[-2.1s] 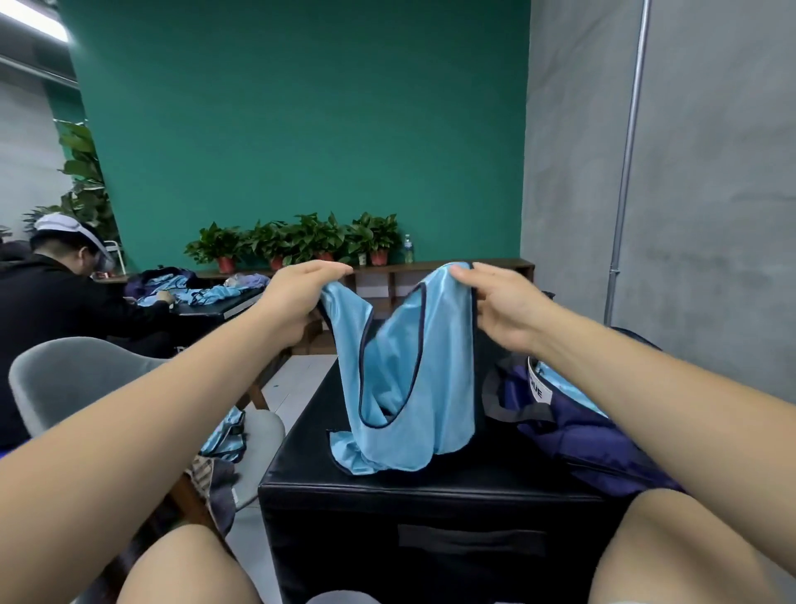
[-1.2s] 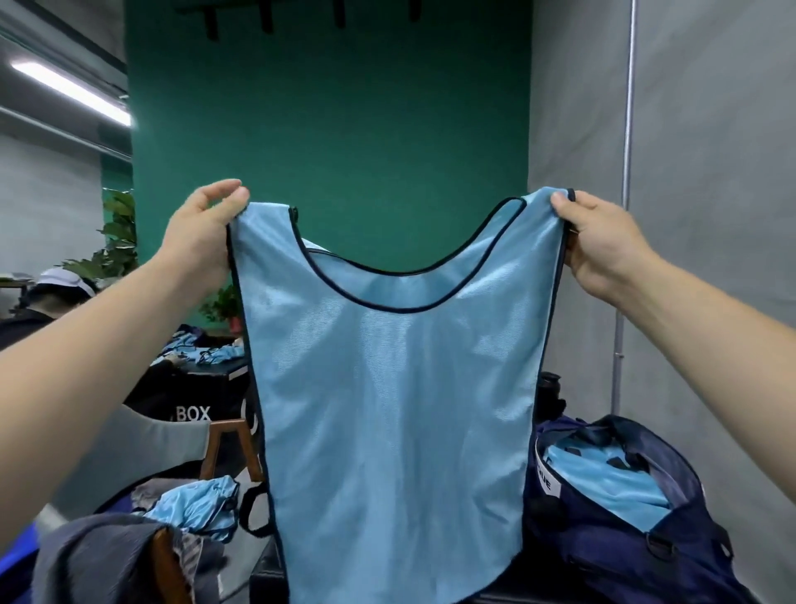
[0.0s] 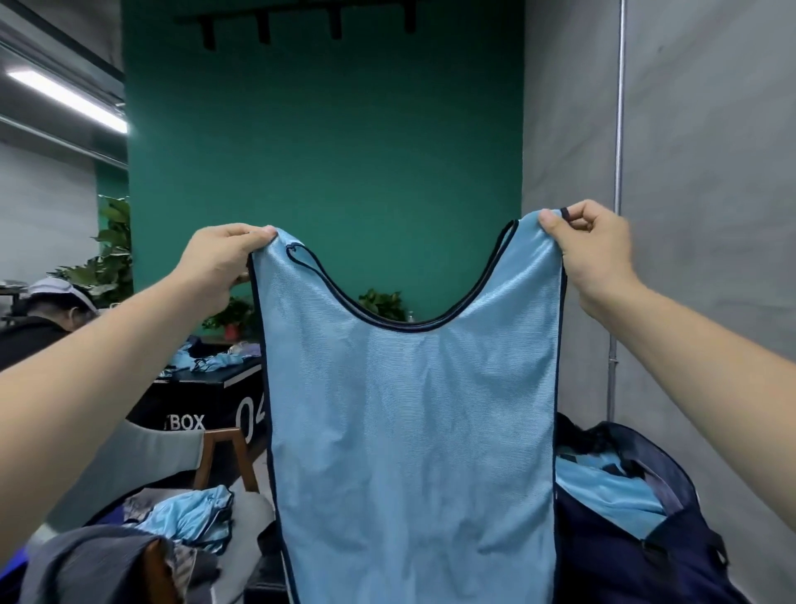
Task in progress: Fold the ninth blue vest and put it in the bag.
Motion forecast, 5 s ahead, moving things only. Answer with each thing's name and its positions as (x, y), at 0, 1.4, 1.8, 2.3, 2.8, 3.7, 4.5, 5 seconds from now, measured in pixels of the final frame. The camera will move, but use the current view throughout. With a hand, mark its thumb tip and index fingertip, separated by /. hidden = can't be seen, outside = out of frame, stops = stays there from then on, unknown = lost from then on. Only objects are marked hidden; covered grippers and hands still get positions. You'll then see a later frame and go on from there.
light blue sports vest with black trim: (410, 448) (397, 463) (397, 485) (401, 502) (402, 518) (405, 511) (396, 514) (396, 511)
left hand: (279, 229)/(275, 243) (328, 326)/(322, 344) (337, 366)/(332, 381) (349, 391)/(344, 402) (355, 414)/(350, 415) (399, 510)/(401, 500) (447, 553)/(456, 540) (446, 554)/(453, 538)
right hand: (542, 210)/(551, 230) (469, 330)/(480, 334) (463, 368)/(470, 371) (464, 388)/(471, 392) (468, 420)/(476, 420) (466, 502)/(459, 491) (503, 518)/(505, 513) (490, 524)/(506, 526)

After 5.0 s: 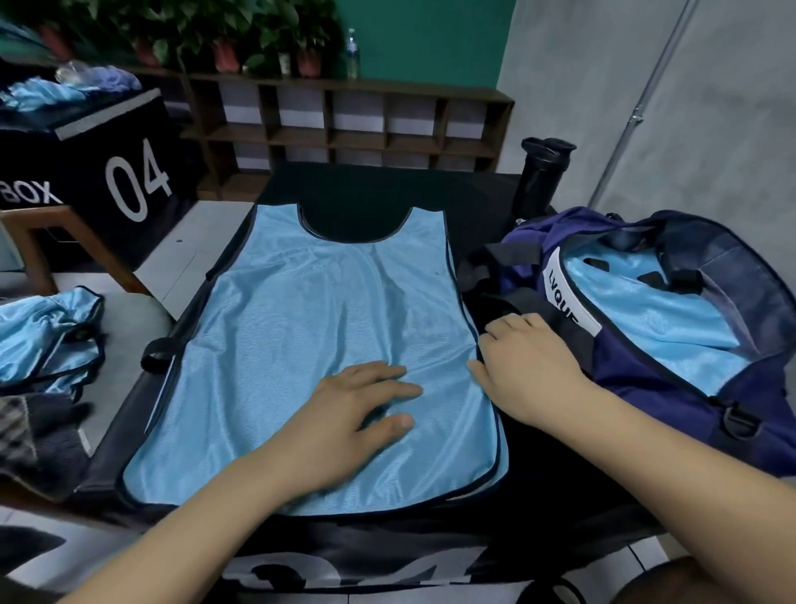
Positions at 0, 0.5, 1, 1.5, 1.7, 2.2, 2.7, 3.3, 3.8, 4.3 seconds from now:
light blue sports vest with black trim: (333, 349) (324, 336) (321, 352) (315, 344) (317, 335) (318, 326) (320, 324) (332, 329) (341, 316) (345, 320)
left hand: (413, 418)/(422, 385) (295, 373)/(304, 355) (316, 519)/(340, 427) (265, 459)/(305, 432) (212, 426)/(252, 402) (142, 351)/(151, 348) (131, 310)/(151, 314) (206, 235)/(205, 244) (238, 239)/(225, 243) (222, 241)/(203, 241)
right hand: (472, 355)/(491, 351) (315, 398)/(314, 375) (367, 528)/(349, 455) (414, 452)/(403, 430) (457, 428)/(442, 412) (494, 360)/(494, 362) (505, 332)/(500, 338) (468, 232)/(461, 240) (445, 234)/(441, 242) (433, 251)/(430, 235)

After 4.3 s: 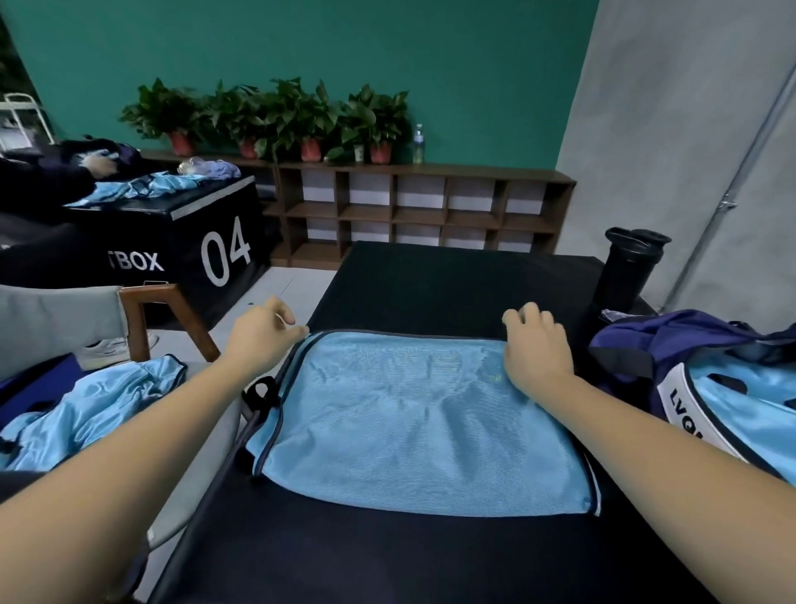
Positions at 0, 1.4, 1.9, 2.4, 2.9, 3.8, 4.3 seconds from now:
light blue sports vest with black trim: (420, 417) (414, 419) (409, 416) (421, 413) (415, 414) (405, 408) (416, 501)
left hand: (307, 328)/(289, 328) (273, 462)/(242, 465) (239, 460)/(221, 484) (312, 500)/(329, 465) (257, 495)/(296, 474) (180, 326)/(187, 325) (246, 319)/(247, 319)
right hand: (515, 345)/(512, 328) (482, 360)/(478, 349) (483, 360)/(479, 348) (477, 357)/(471, 331) (417, 509)/(434, 467) (654, 387)/(646, 392) (636, 353)/(633, 350)

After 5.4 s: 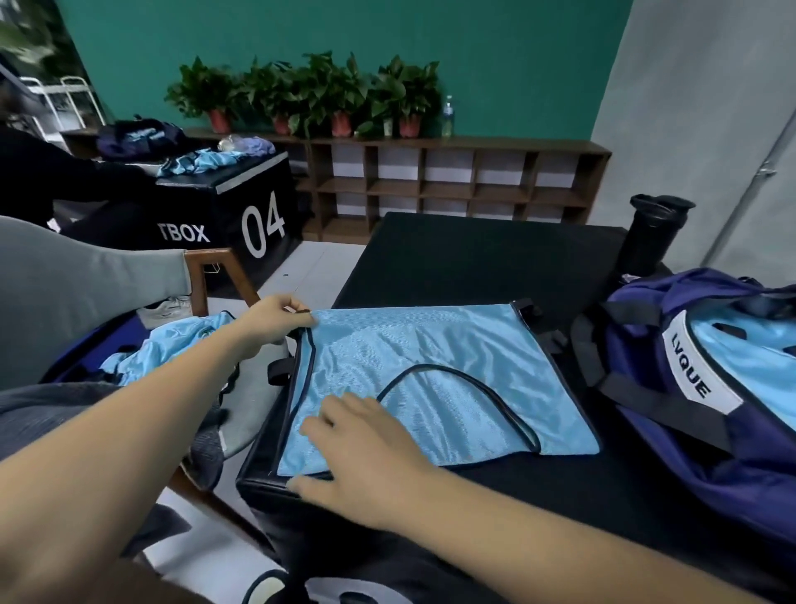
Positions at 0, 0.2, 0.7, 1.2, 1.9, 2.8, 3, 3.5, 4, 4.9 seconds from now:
light blue sports vest with black trim: (429, 384) (426, 383) (423, 387) (419, 387) (430, 377) (479, 388) (485, 390) (481, 391) (476, 399) (488, 386)
left hand: (319, 322)/(305, 321) (310, 318)/(303, 315) (291, 326)/(291, 317) (287, 321)/(286, 313) (320, 277)/(326, 268) (455, 285)/(455, 290) (465, 291)/(462, 291) (455, 336)/(454, 330) (494, 341)/(496, 334) (499, 449)/(498, 427)
right hand: (294, 477)/(318, 431) (278, 520)/(300, 464) (304, 519)/(294, 496) (333, 507)/(302, 472) (363, 422)/(355, 394) (563, 401)/(551, 392) (575, 390)/(576, 355) (552, 391)/(561, 357) (547, 414)/(551, 370) (533, 476)/(520, 435)

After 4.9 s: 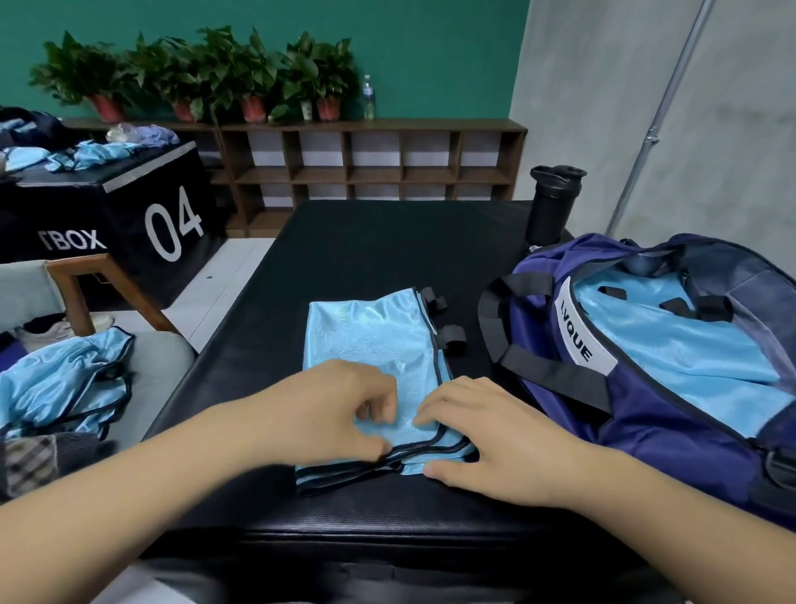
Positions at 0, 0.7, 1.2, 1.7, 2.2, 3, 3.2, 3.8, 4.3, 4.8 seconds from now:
light blue sports vest with black trim: (377, 380) (370, 375) (374, 403) (383, 390) (371, 391) (370, 402) (378, 404) (374, 399) (385, 391) (385, 426)
left hand: (388, 447)/(387, 423) (317, 460)/(316, 449) (312, 386)/(317, 392) (336, 359)/(327, 364) (327, 356)/(317, 343) (318, 408)/(305, 412) (323, 456)/(326, 461) (350, 489)/(356, 459) (356, 416)/(345, 414) (357, 394)/(343, 407)
right hand: (425, 470)/(416, 426) (445, 446)/(448, 437) (413, 359)/(422, 349) (438, 372)/(444, 325) (405, 399)/(393, 368) (429, 404)/(420, 402) (446, 384)/(423, 372) (408, 458)/(396, 437) (419, 446)/(425, 430) (429, 372)/(440, 396)

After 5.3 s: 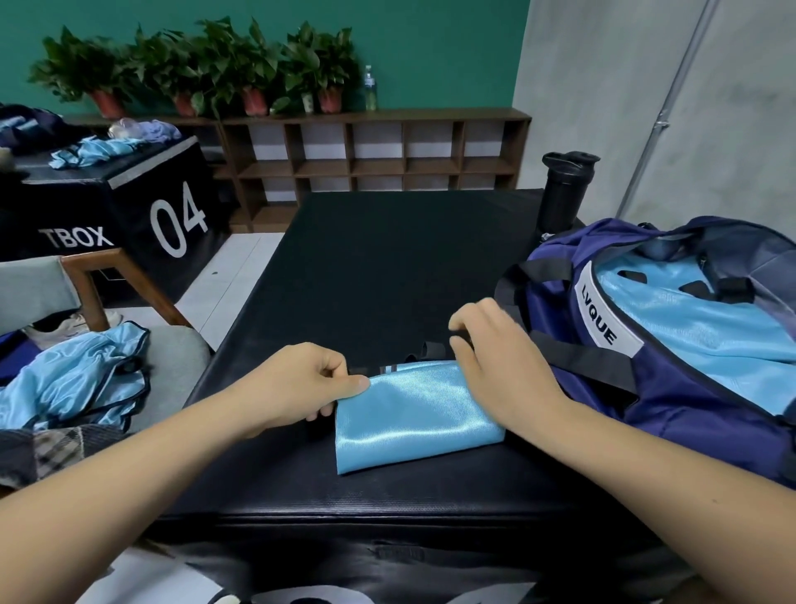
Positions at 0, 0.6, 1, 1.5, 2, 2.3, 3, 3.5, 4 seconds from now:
light blue sports vest with black trim: (417, 415) (419, 424) (430, 423) (647, 278) (753, 261) (734, 273) (699, 275) (680, 272) (660, 269)
purple duffel bag: (672, 339) (672, 339) (672, 339) (672, 339) (672, 339) (672, 339) outside outside outside
left hand: (369, 379)/(330, 396) (361, 388)/(327, 393) (359, 355)/(325, 381) (427, 315)/(407, 333) (636, 289)/(635, 289) (697, 281)/(702, 270) (702, 311)/(709, 270) (735, 288)/(680, 271) (631, 261)/(630, 247)
right hand: (453, 340)/(456, 337) (406, 432)/(407, 392) (413, 421)/(411, 399) (618, 271)/(608, 252) (733, 249)/(724, 237) (673, 256)/(680, 244) (734, 203)/(747, 212) (745, 189)/(771, 205) (645, 224)/(649, 218)

